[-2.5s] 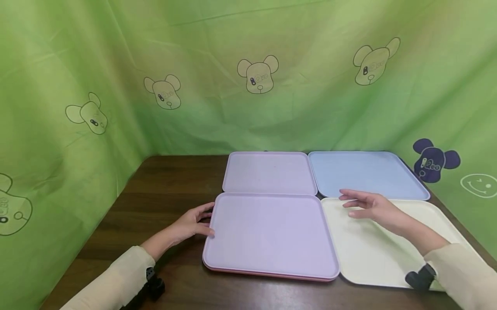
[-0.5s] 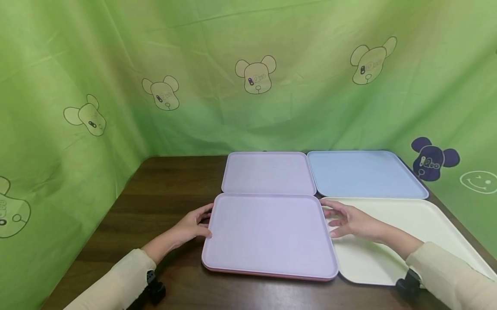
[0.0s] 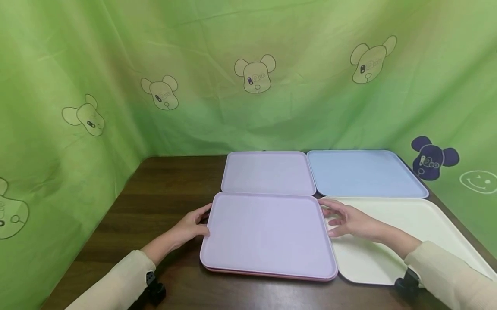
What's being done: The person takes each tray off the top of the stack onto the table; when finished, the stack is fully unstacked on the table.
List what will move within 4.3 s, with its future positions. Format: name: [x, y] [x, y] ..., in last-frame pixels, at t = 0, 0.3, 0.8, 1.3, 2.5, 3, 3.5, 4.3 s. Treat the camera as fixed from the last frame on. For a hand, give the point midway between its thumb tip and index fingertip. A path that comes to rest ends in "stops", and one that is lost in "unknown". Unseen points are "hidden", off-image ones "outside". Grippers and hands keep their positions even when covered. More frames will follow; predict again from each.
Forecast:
lavender tray: [267, 233] [266, 233] [262, 232] [258, 230] [257, 227] [252, 220] [241, 211] [211, 189]
left hand: [224, 218] [223, 217] [220, 215] [216, 213] [216, 211] [210, 208] [201, 202] [175, 187]

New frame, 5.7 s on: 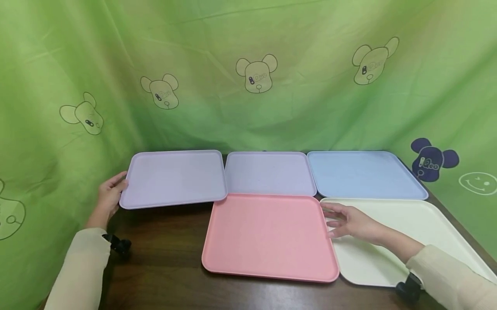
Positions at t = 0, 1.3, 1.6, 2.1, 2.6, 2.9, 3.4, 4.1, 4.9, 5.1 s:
left hand: [142, 175] [138, 178] [139, 181] [142, 181] [144, 183] [148, 183] [152, 180] [153, 180] [162, 176] [173, 179]

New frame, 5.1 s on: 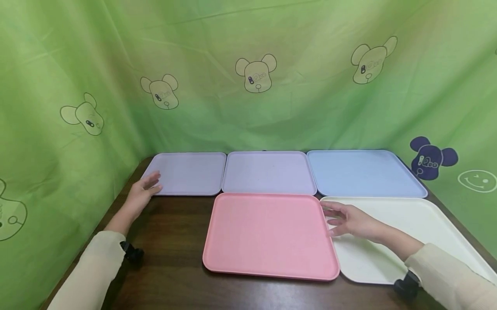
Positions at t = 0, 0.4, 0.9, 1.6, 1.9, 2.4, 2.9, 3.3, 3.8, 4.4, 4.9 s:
pink tray: [269, 234] [269, 234] [269, 234] [269, 234] [269, 234] [269, 234] [268, 233] [267, 232] [266, 230] [255, 226] [221, 212]
left hand: [173, 178] [197, 187] [217, 205] [228, 218] [228, 219] [227, 218] [226, 215] [225, 213] [224, 210] [210, 203] [185, 195]

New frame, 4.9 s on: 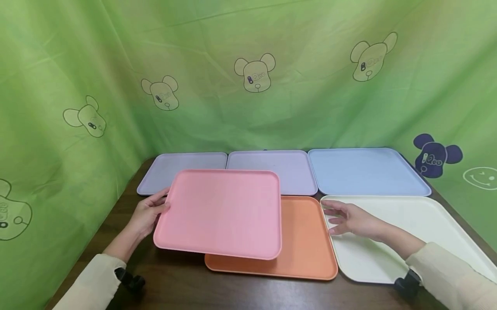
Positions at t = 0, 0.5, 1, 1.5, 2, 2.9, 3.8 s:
pink tray: [221, 212] [189, 210] [169, 214] [161, 221] [155, 226] hidden [158, 232]
left hand: [186, 195] [156, 195] [139, 202] [132, 209] [127, 213] unknown

